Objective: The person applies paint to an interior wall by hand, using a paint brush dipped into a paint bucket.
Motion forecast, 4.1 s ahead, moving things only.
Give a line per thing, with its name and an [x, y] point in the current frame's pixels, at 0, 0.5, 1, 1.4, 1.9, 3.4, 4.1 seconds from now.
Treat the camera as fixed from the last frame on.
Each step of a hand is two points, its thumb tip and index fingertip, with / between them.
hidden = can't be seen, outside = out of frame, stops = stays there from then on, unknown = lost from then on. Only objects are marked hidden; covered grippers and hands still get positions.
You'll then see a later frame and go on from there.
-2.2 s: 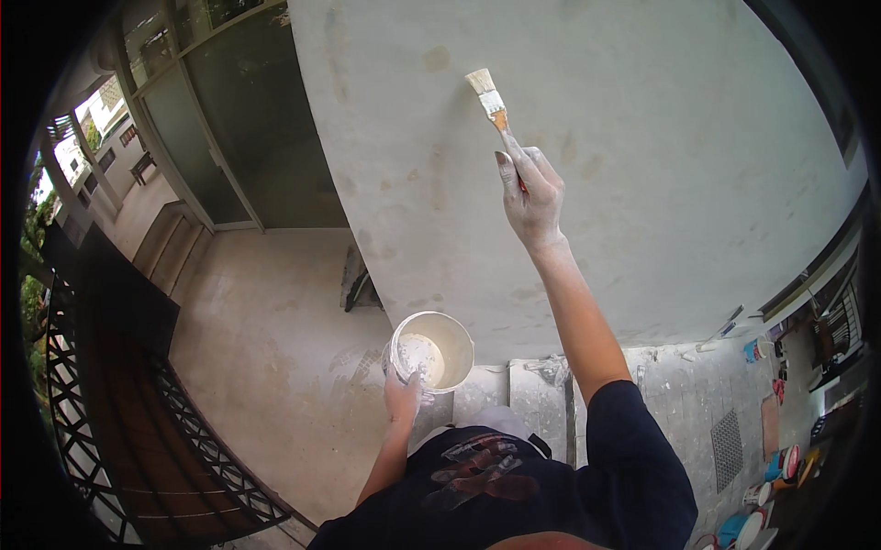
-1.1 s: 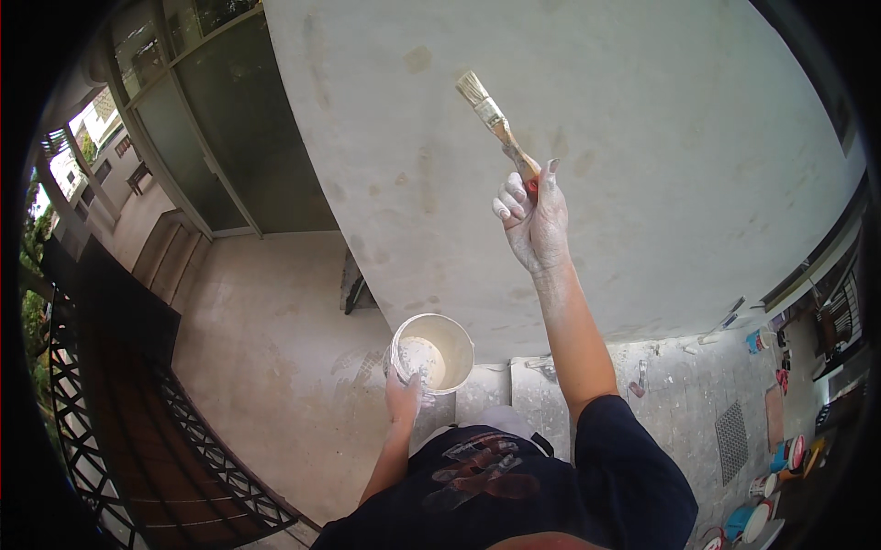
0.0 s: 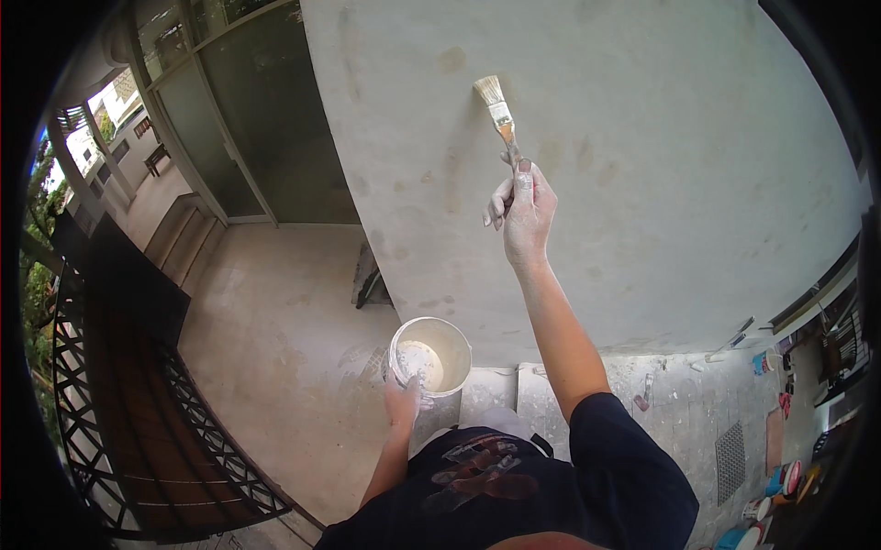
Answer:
paint brush with red-tipped wooden handle: [505, 131] [495, 217] [516, 372] [507, 392] [521, 412] [568, 424] [584, 447]
small white paint bucket: [429, 357] [429, 362] [462, 369] [498, 387] [494, 406] [527, 400] [551, 420]
left hand: [415, 378]/[397, 362] [413, 384]/[397, 366] [445, 391]/[426, 374] [479, 408]/[460, 385] [476, 424]/[459, 403] [498, 415]/[497, 396] [522, 431]/[521, 408]
right hand: [525, 163]/[499, 160] [517, 243]/[492, 245] [538, 377]/[524, 389] [503, 401]/[510, 402] [527, 412]/[529, 413] [585, 434]/[577, 426] [608, 452]/[591, 461]

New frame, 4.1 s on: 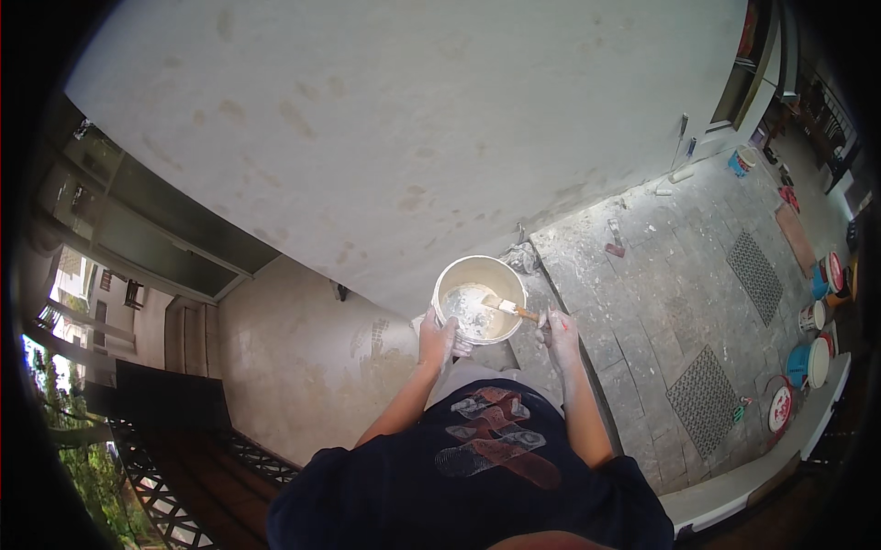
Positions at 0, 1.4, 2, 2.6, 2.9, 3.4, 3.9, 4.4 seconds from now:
paint brush with red-tipped wooden handle: [522, 312] [531, 314] [524, 308] [520, 288] [519, 293] [507, 281] [488, 276] [490, 287]
small white paint bucket: [479, 300] [484, 299] [479, 294] [489, 267] [494, 271] [482, 261] [468, 263] [467, 270]
left hand: [452, 321]/[445, 302] [458, 319]/[454, 301] [450, 315]/[445, 291] [457, 281]/[460, 265] [463, 278]/[466, 264] [454, 271]/[456, 260] [443, 276]/[440, 263] [442, 282]/[439, 267]
right hand: [550, 307]/[539, 324] [552, 312]/[539, 327] [539, 307]/[529, 319] [532, 288]/[521, 298] [533, 296]/[521, 300] [519, 286]/[511, 292] [503, 275]/[497, 282] [502, 284]/[497, 293]

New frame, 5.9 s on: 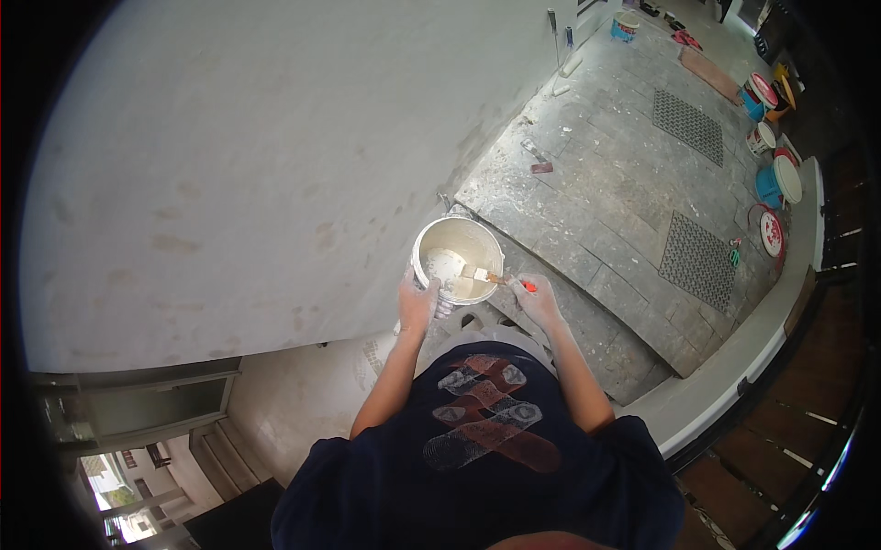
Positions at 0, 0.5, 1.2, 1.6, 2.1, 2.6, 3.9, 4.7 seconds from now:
paint brush with red-tipped wooden handle: [494, 278] [497, 272] [493, 266] [508, 264] [513, 250] [436, 256] hidden hidden
small white paint bucket: [457, 261] [456, 258] [447, 266] [450, 262] [466, 250] [402, 292] [335, 305] [331, 303]
left hand: [436, 281]/[426, 264] [431, 282]/[417, 262] [421, 288]/[410, 275] [428, 295]/[410, 277] [450, 285]/[423, 265] [401, 322]/[380, 315] [338, 328]/[323, 322] [329, 323]/[318, 316]
right hand: [508, 277]/[512, 293] [519, 272]/[516, 289] [524, 258]/[515, 269] [544, 263]/[530, 271] [549, 251]/[537, 261] [465, 243]/[458, 255] unknown

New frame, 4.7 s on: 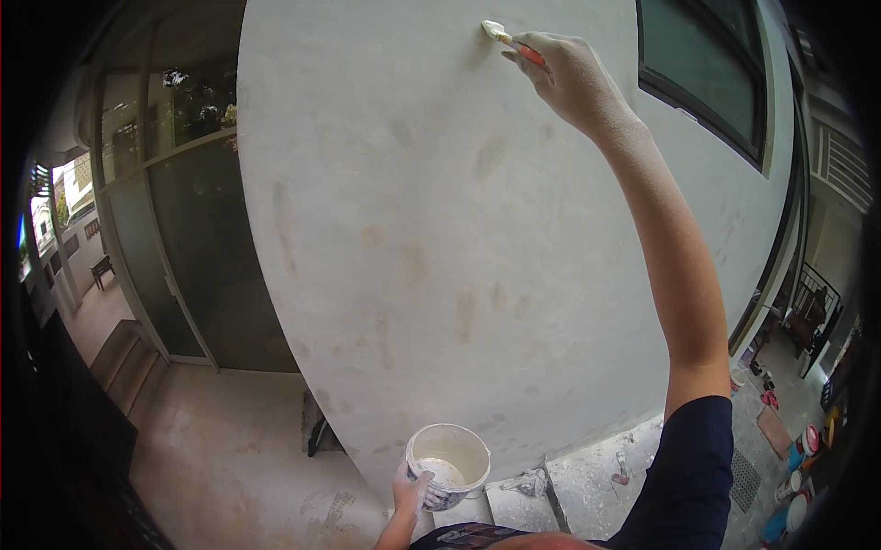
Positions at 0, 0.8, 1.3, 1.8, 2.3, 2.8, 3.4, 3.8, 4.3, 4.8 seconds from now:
paint brush with red-tipped wooden handle: [512, 43] [506, 80] [528, 39] [511, 54] [500, 77] [495, 99] [458, 148] [438, 141] [385, 151] [380, 155]
small white paint bucket: [447, 463] [447, 465] [446, 467] [447, 466] [446, 468] [449, 469] [439, 473] [428, 475] [416, 476] [414, 478]
left hand: [431, 475]/[421, 461] [432, 474]/[420, 459] [429, 477]/[416, 458] [429, 475]/[416, 457] [429, 477]/[417, 460] [431, 478]/[421, 462] [423, 483]/[411, 468] [413, 486]/[398, 471] [403, 490]/[384, 473] [401, 492]/[383, 475]
right hand: [518, 57]/[518, 50] [517, 106]/[513, 87] [534, 61]/[533, 43] [519, 80]/[516, 61] [507, 104]/[509, 87] [508, 133]/[499, 107] [473, 163]/[467, 145] [466, 135]/[452, 134] [412, 153]/[397, 149] [404, 157]/[392, 160]

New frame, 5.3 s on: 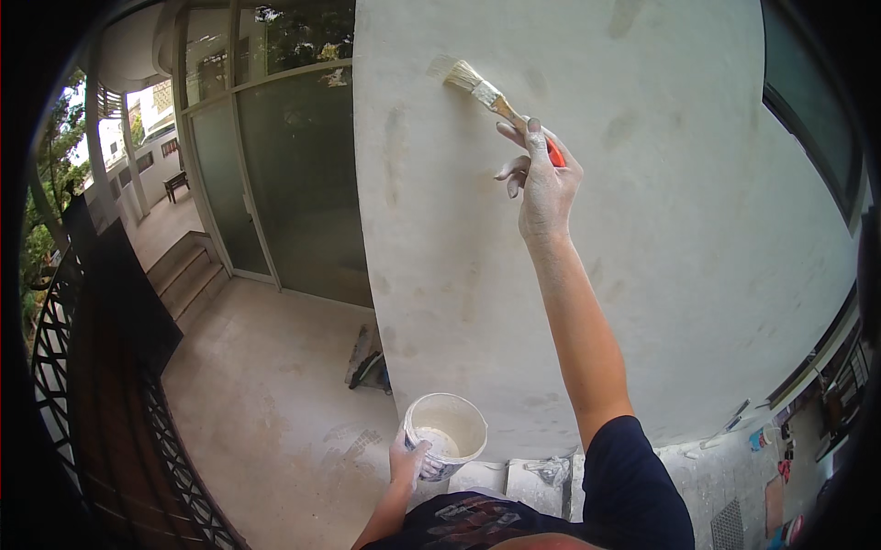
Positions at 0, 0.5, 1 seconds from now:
small white paint bucket: [445, 433] [434, 433] [425, 435]
left hand: [428, 444]/[415, 422] [416, 446]/[404, 423] [407, 446]/[395, 425]
right hand: [535, 121]/[518, 124] [545, 132]/[527, 136] [538, 147]/[536, 133]

